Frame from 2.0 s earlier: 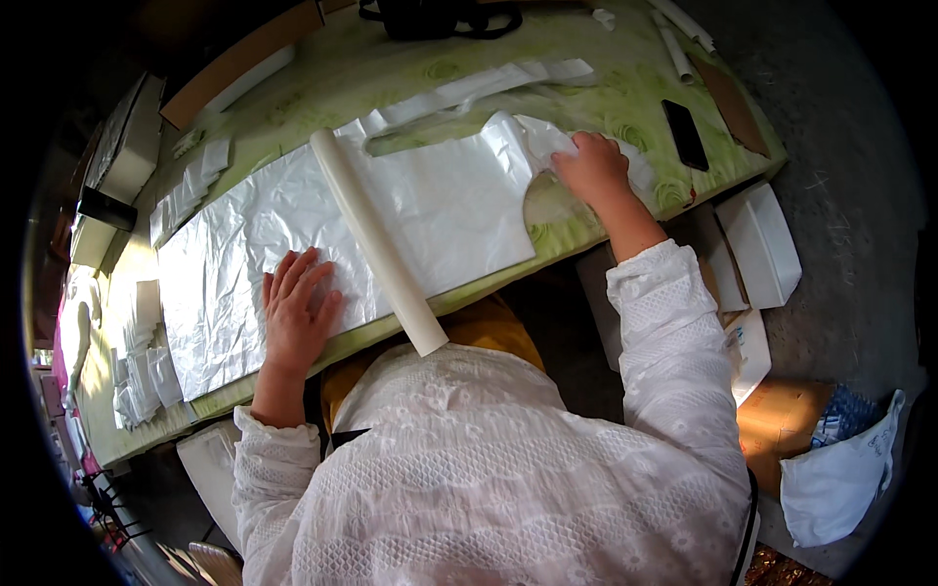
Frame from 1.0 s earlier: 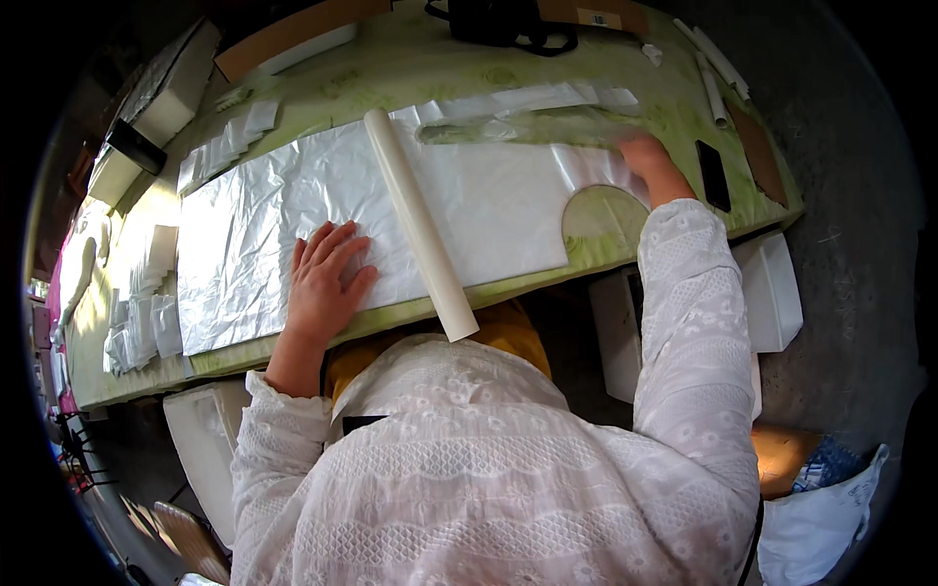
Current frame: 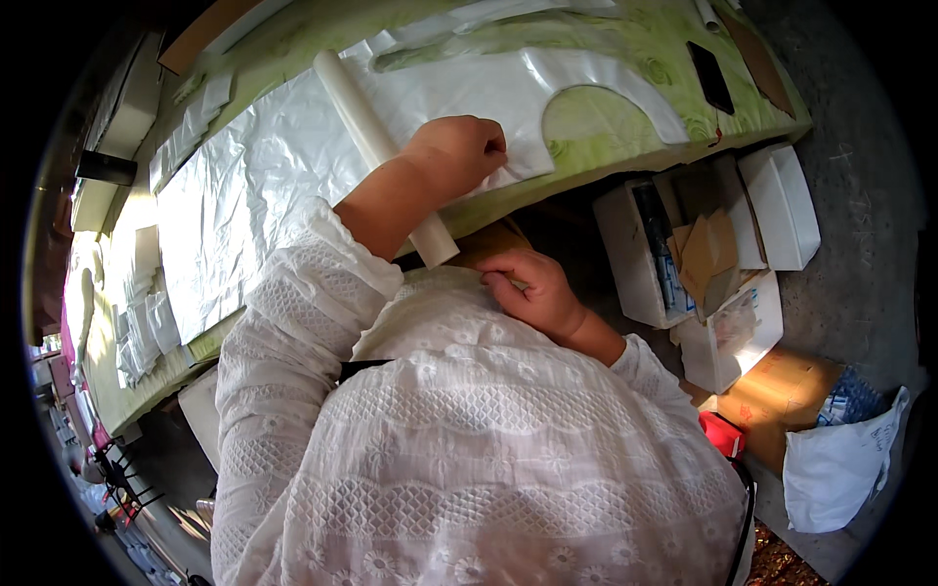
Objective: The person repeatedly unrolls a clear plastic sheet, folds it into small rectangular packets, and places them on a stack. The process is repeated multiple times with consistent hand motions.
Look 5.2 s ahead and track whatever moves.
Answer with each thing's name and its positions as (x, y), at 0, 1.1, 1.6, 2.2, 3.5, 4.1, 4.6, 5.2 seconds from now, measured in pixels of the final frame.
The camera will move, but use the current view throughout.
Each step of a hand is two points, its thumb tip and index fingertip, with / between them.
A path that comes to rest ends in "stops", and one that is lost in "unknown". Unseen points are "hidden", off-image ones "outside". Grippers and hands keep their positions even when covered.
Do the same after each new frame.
white plastic tube: (378, 149) (378, 149) (378, 149) (378, 149) (339, 174) (305, 176) (310, 181) (281, 213)
translucent plastic bag: (399, 135) (395, 129) (311, 167) (271, 189) (270, 194) (233, 210) (232, 207) (224, 217)
left hand: (498, 161)/(494, 150) (458, 121)/(449, 110) (258, 168)/(242, 157) (366, 191)/(349, 150) (365, 209)/(347, 166) (288, 222)/(278, 200) (289, 218)/(283, 201) (304, 219)/(288, 182)
right hand: (487, 279)/(483, 269) (487, 111)/(502, 59) (447, 148)/(447, 111) (443, 164)/(438, 146) (357, 96)/(367, 59) (313, 247)/(300, 231) (302, 255)/(295, 248) (354, 320)/(341, 317)

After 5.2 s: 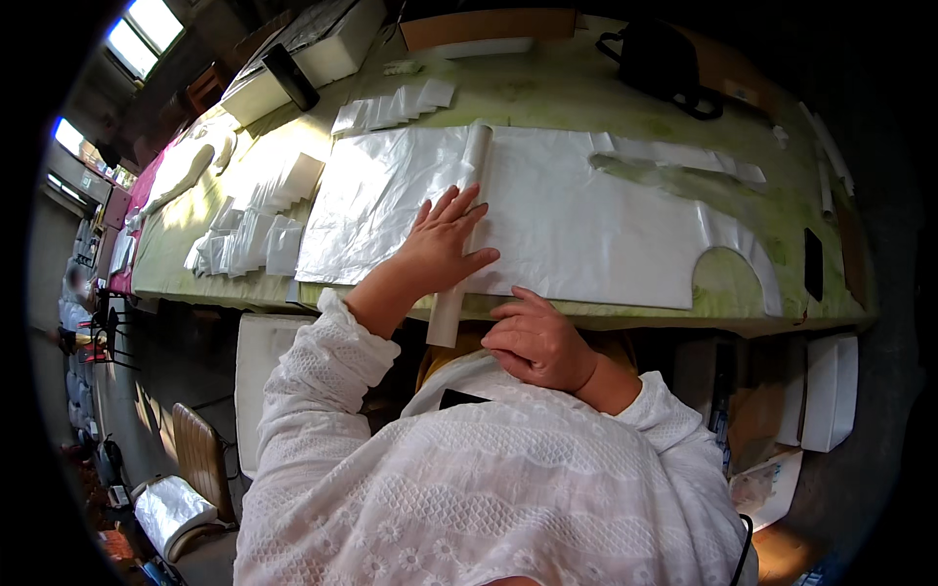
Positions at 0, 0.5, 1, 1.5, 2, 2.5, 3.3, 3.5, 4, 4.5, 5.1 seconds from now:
white plastic tube: (463, 231) (348, 200) (316, 200) (478, 209) (510, 210) (550, 247) (566, 216) (576, 214) (614, 206) stops
translucent plastic bag: (403, 201) (352, 185) (323, 181) (472, 175) (499, 177) (510, 174) (482, 260) (487, 261) (514, 270) (521, 279) (526, 278)
left hand: (484, 249)/(482, 210) (357, 216)/(349, 177) (336, 194)/(309, 177) (481, 174)/(441, 151) (524, 189)/(482, 146) (483, 130)/(486, 129) (503, 210)/(506, 200) (490, 278)/(495, 271) (517, 337)/(524, 325) (530, 263)/(541, 221) (548, 240)/(539, 194)
right hand: (498, 353)/(492, 345) (523, 347)/(519, 341) (524, 344)/(518, 339) (495, 318)/(511, 266) (518, 310)/(549, 257) (587, 356)/(577, 316) (631, 289)/(638, 250) (638, 279)/(646, 242) (537, 298)/(529, 265) (541, 293)/(543, 286) (540, 326)/(519, 314)

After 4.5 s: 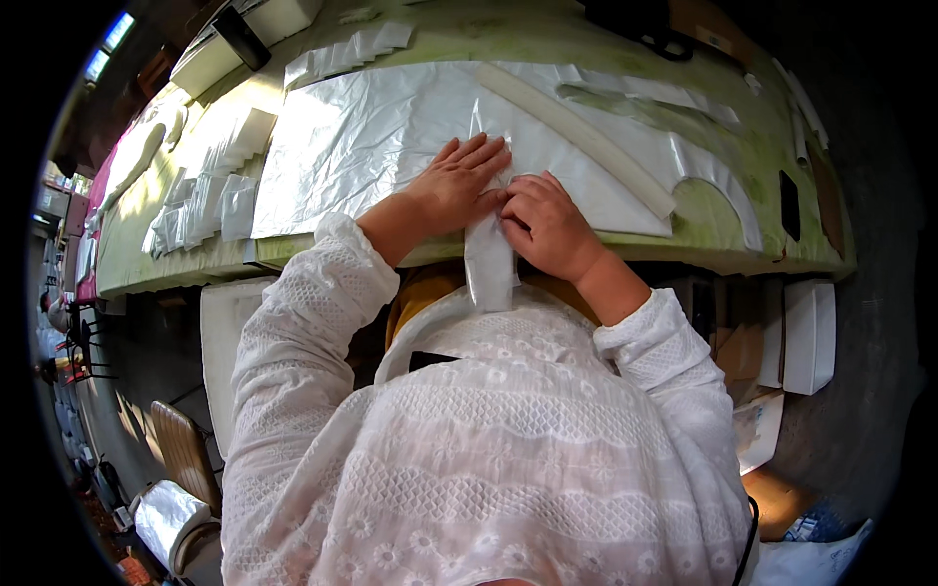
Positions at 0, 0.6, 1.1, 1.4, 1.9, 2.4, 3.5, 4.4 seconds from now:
translucent plastic bag: (490, 212) (495, 213) (499, 196) (499, 171) (504, 204) (489, 173) (486, 182) (508, 210)
left hand: (498, 196)/(507, 153) (516, 173)/(504, 128) (463, 204)/(501, 163) (479, 227)/(485, 211) (483, 234)/(494, 212) (482, 210)/(471, 211) (515, 240)/(499, 164) (486, 239)/(513, 197)
right hand: (512, 225)/(514, 218) (513, 261)/(490, 248) (519, 260)/(497, 246) (509, 220)/(511, 212) (509, 223)/(513, 213) (511, 184)/(522, 196) (515, 205)/(513, 195) (542, 225)/(529, 206)

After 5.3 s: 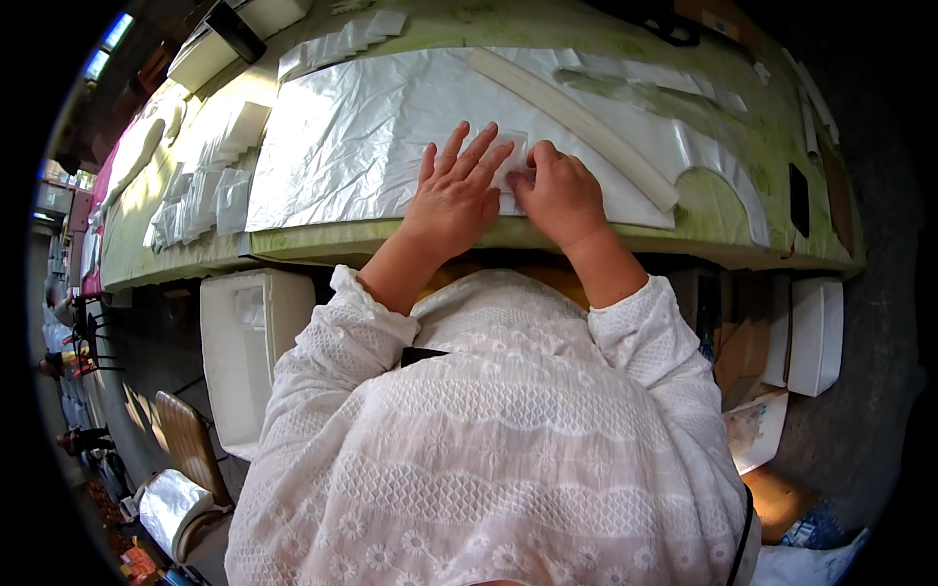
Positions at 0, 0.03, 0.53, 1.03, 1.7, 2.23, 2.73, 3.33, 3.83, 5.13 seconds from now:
white plastic tube: (582, 122) (582, 122) (582, 122) (582, 122) (582, 122) (582, 122) (582, 122) (550, 155) (542, 152) (542, 152)
translucent plastic bag: (506, 171) (505, 171) (505, 170) (490, 199) (458, 242) (233, 201) (228, 196) stops
translucent plastic bag: (469, 110) (469, 110) (469, 110) (469, 110) (469, 110) (469, 110) (469, 110) (469, 110) (596, 131) (585, 134)
left hand: (496, 190)/(500, 146) (499, 194)/(502, 149) (511, 200)/(502, 151) (469, 251)/(469, 246) (431, 249)/(436, 222) (229, 201)/(238, 181) (235, 198)/(242, 178) (318, 156)/(325, 129) (618, 212)/(624, 190) (625, 177)/(620, 175)
right hand: (515, 172)/(533, 164) (515, 172)/(533, 159) (517, 171)/(514, 141) (506, 210)/(499, 174) (494, 229)/(493, 201) (496, 230)/(490, 215) (635, 192)/(637, 156) (556, 238)/(583, 193) (618, 243)/(616, 231) (668, 218)/(672, 199)

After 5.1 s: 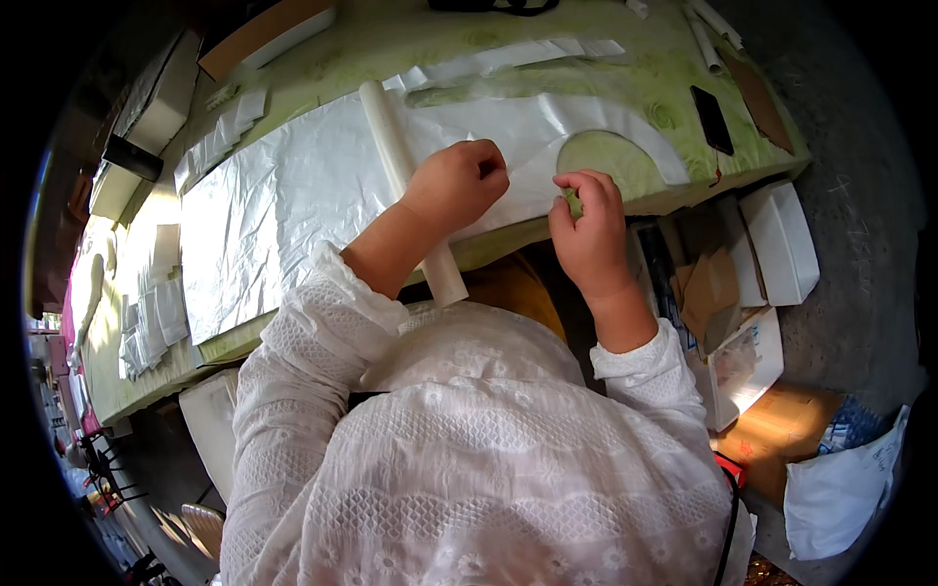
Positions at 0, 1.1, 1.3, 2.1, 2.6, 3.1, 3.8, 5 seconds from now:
white plastic tube: (406, 185) (406, 185) (406, 185) (384, 191) (341, 211) (334, 217) (295, 231) (201, 265)
translucent plastic bag: (418, 161) (351, 178) (319, 194) (288, 207) (272, 216) (272, 221) (242, 230) (200, 234)
left hand: (502, 174)/(499, 173) (278, 164)/(264, 146) (268, 213)/(250, 192) (377, 208)/(377, 157) (358, 218)/(363, 204) (352, 224)/(335, 206) (324, 237)/(320, 223) (197, 254)/(182, 245)
right hand: (560, 199)/(557, 178) (522, 125)/(519, 111) (517, 128)/(513, 117) (399, 271)/(383, 249) (399, 182)/(389, 151) (348, 154)/(339, 114) (360, 293)/(341, 288) (397, 295)/(383, 292)

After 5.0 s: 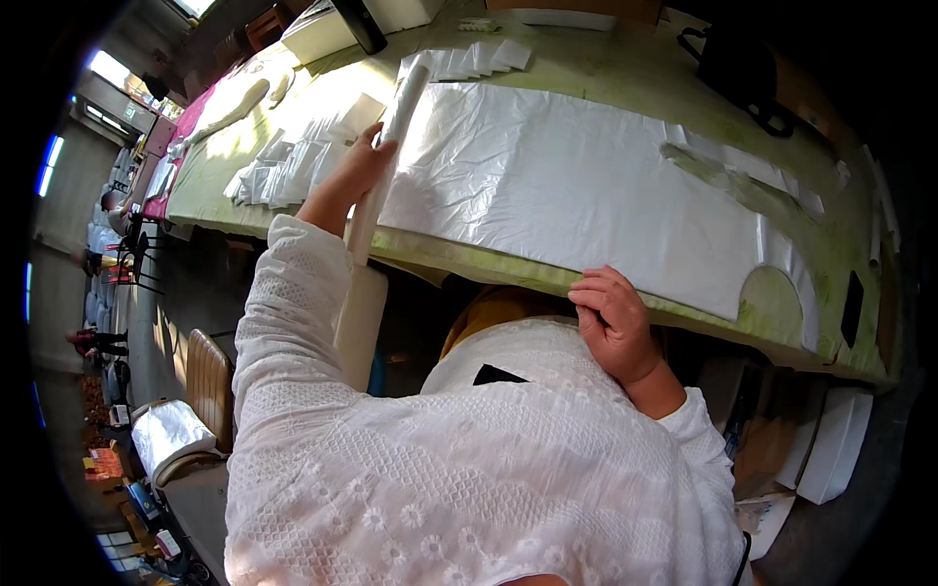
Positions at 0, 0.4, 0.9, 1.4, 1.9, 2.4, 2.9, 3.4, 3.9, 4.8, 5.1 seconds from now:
white plastic tube: (384, 158) (551, 206) (575, 223) (603, 250) (640, 319) (700, 407) (638, 225) (696, 194) stops
translucent plastic bag: (394, 132) (555, 165) (575, 171) (585, 204) (593, 217) (600, 222) (604, 236) (602, 254) (610, 219) (614, 260) (617, 250)
left hand: (389, 147)/(373, 130) (554, 169)/(537, 147) (601, 212)/(603, 190) (564, 124)/(561, 126) (557, 136)/(552, 135) (597, 122)/(589, 93) (585, 307)/(627, 289) (569, 316)/(609, 321) (583, 270)/(571, 192) (580, 317)/(626, 271) (587, 269)/(605, 243)
right hand: (580, 307)/(574, 298) (550, 303)/(579, 238) (574, 319)/(591, 249) (619, 354)/(632, 289) (654, 442)/(662, 390) (675, 487)/(688, 458) (711, 304)/(724, 272) (651, 306)/(642, 264) (621, 253)/(626, 255) (631, 293)/(636, 274) (636, 281)/(635, 264)

